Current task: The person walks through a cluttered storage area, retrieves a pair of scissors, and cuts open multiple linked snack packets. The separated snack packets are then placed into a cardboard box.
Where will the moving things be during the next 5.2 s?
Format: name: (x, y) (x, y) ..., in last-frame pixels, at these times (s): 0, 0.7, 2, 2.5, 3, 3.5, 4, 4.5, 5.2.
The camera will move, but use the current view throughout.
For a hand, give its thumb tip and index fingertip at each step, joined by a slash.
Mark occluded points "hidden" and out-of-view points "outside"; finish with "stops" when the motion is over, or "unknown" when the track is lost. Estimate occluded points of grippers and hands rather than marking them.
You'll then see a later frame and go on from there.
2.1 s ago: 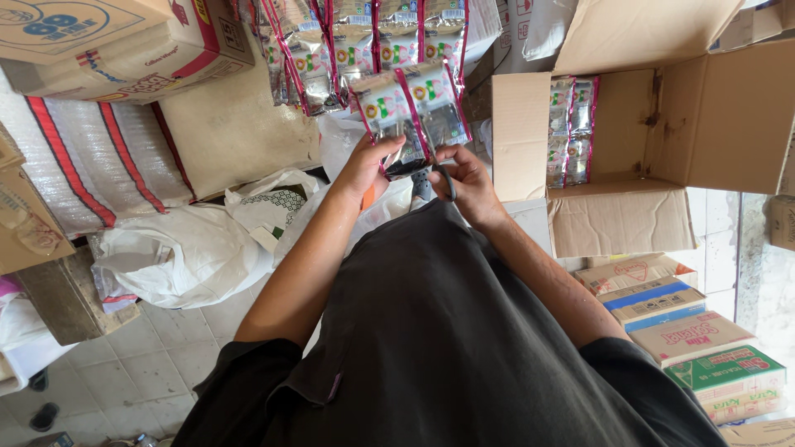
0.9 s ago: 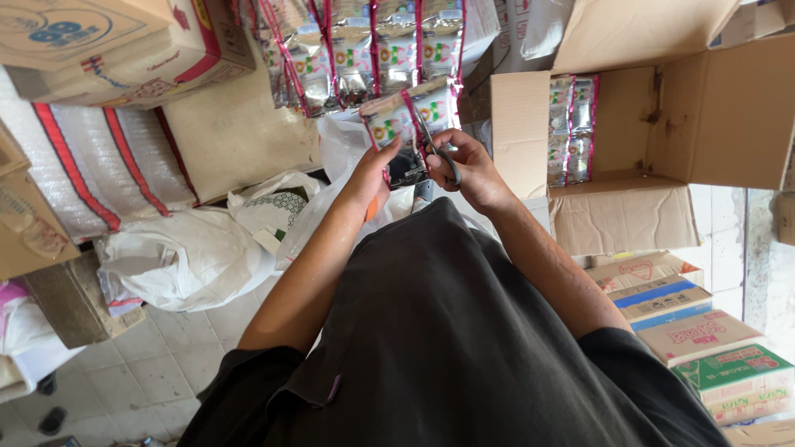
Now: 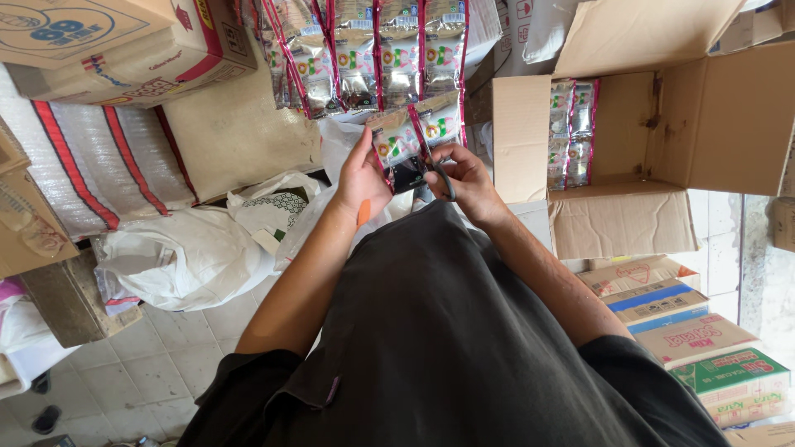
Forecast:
pink and silver snack packet strip: (440, 123) (428, 108) (426, 108) (426, 97) (428, 106) (427, 112) (437, 108) (416, 120) (427, 118)
pink and silver snack packet strip: (397, 144) (380, 118) (375, 121) (370, 107) (374, 113) (379, 121) (392, 128) (370, 133) (391, 151)
left hand: (367, 128)/(405, 125) (381, 122)/(396, 127) (374, 124)/(392, 113) (387, 129)/(398, 110) (393, 140)/(401, 119) (400, 152)/(404, 130) (411, 168)/(419, 150) (378, 138)/(388, 123) (372, 128)/(400, 126)

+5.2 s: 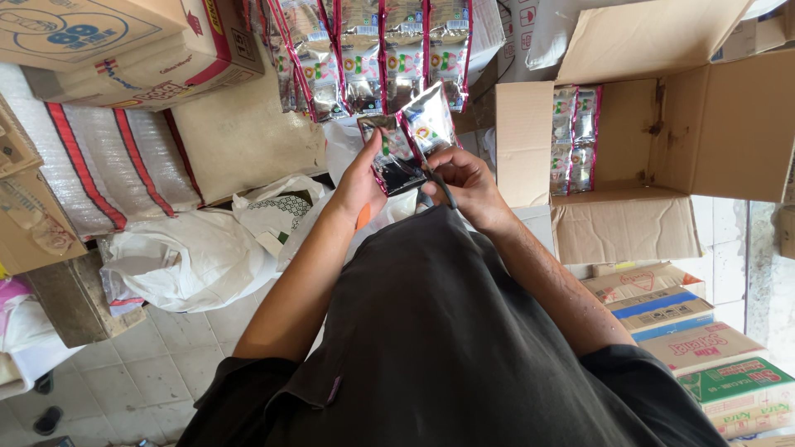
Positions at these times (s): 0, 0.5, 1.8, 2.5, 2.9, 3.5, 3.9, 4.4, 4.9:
black-handled scissors: (435, 180) (437, 177) (439, 168) (398, 191) (428, 60) (413, 44) stops
pink and silver snack packet strip: (430, 122) (444, 125) (463, 136) (412, 155) (373, 194) (357, 187) (399, 152) (381, 214) (385, 369)
pink and silver snack packet strip: (394, 154) (404, 153) (412, 149) (380, 165) (330, 198) (313, 192) (342, 179) (345, 240) (321, 406)
left hand: (375, 131)/(403, 130) (385, 133)/(406, 130) (411, 152)/(437, 163) (390, 164)/(406, 173) (330, 189)/(344, 197) (317, 188)/(337, 187) (340, 174)/(362, 166) (336, 236)/(358, 225) (328, 423)/(353, 411)
right hand: (428, 190)/(430, 169) (430, 187)/(436, 164) (432, 170)/(443, 160) (394, 208)/(394, 182) (416, 62)/(443, 60) (387, 166)/(370, 140) (410, 179)/(399, 186) (386, 258)/(370, 247) (371, 343)/(370, 292)

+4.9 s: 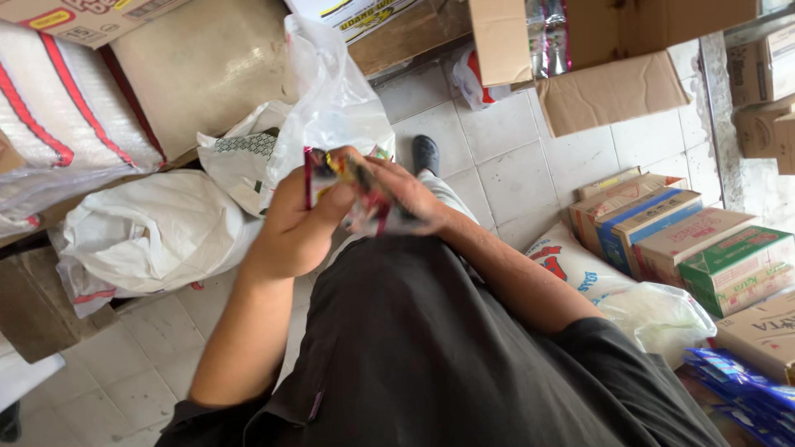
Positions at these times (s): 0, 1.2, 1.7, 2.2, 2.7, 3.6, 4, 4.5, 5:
pink and silver snack packet strip: (397, 205) outside outside outside (548, 100) (566, 38) (589, 6) (578, 8) outside
pink and silver snack packet strip: (333, 180) (354, 116) (501, 99) (539, 104) (582, 75) (467, 59) (409, 102) (402, 105) (414, 73)
left hand: (346, 190)/(372, 195) (334, 97)/(348, 86) (502, 83)/(495, 41) (552, 106)/(553, 79) (595, 78)/(594, 67) (474, 32)/(469, 45) (402, 82)/(400, 85) (394, 86)/(393, 88) outside
right hand: (376, 222)/(365, 161) outside outside outside (535, 84)/(530, 70) (579, 62)/(570, 41) (587, 13)/outside (559, 31)/(578, 15) (468, 100)/(449, 76)

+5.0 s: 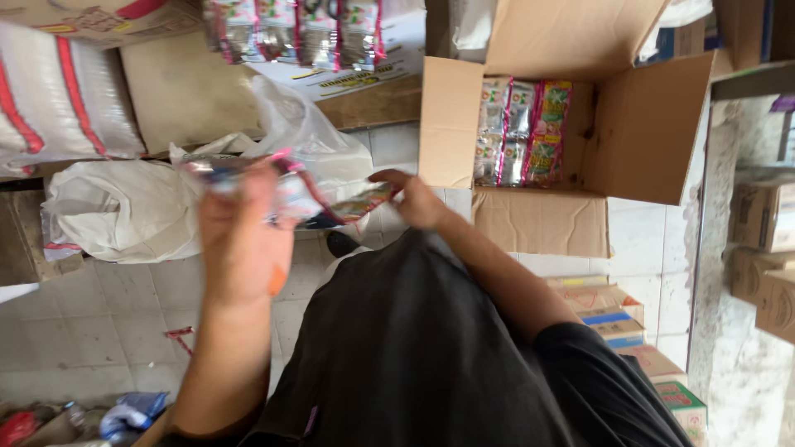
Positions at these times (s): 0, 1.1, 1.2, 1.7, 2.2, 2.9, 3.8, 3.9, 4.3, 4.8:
pink and silver snack packet strip: (283, 192) (345, 224) (344, 229) (355, 189) (272, 149) (339, 218) (533, 180) (539, 157) (544, 126) (544, 126)
left hand: (252, 188)/(264, 181) (304, 215)/(317, 203) (304, 219)/(316, 209) (298, 214)/(303, 200) (148, 106)/(125, 89) (361, 255)/(348, 198) (311, 228)/(315, 232) (299, 255)/(304, 259) (293, 273)/(297, 272) (247, 251)/(255, 250)
right hand: (386, 200)/(371, 174) (321, 228)/(304, 200) (321, 236)/(307, 206) (381, 214)/(359, 158) (343, 249)/(332, 220) (341, 239)/(328, 213) (524, 185)/(530, 169) (534, 172)/(538, 152) (486, 162)/(490, 153) (424, 202)/(424, 194)

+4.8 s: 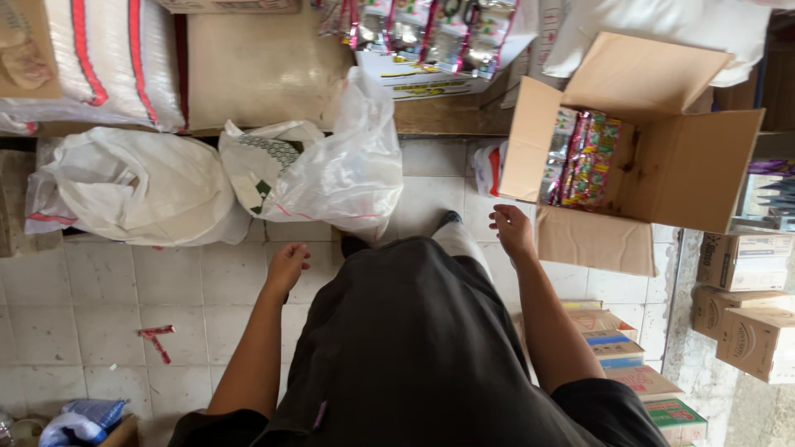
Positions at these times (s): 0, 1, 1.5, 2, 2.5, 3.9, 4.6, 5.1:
pink and silver snack packet strip: hidden outside outside (327, 2) (346, 25) (555, 176) (568, 137) (574, 142)
left hand: (306, 241)/(309, 241) (387, 20)/(351, 10) (393, 22)/(371, 2) outside (354, 34)/(325, 2) (540, 197)/(553, 168) (305, 317)/(304, 316) (282, 203)/(294, 202)
right hand: (495, 210)/(492, 203) (398, 17)/outside (401, 23)/outside (402, 22)/outside outside/(382, 7) (561, 176)/(561, 169) (544, 156)/(558, 150) (458, 112)/(459, 107)

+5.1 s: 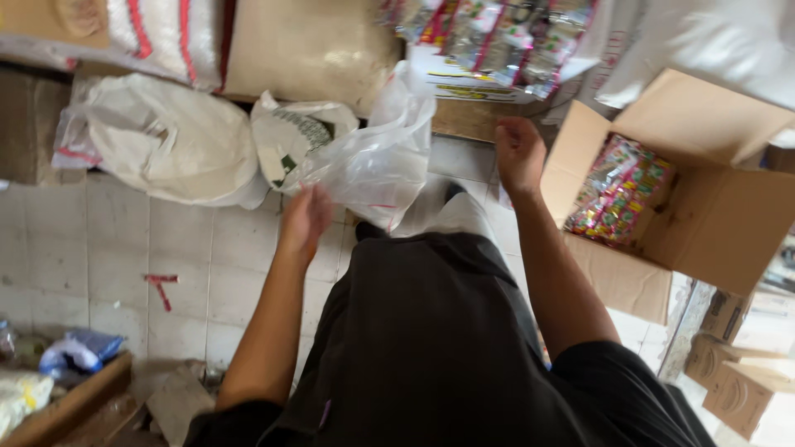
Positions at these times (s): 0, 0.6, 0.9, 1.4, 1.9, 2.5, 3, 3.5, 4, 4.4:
left hand: (307, 187)/(319, 187) outside outside outside (477, 35)/outside (469, 30)/(451, 33) (470, 22)/outside (536, 36)/outside (527, 36)/outside (530, 28)/outside
right hand: (501, 127)/(503, 121) (409, 104)/(394, 53) (400, 96)/(391, 17) (488, 51)/(481, 32) (556, 13)/outside (556, 32)/outside (591, 19)/(602, 6) (556, 1)/(562, 1) (550, 6)/outside outside

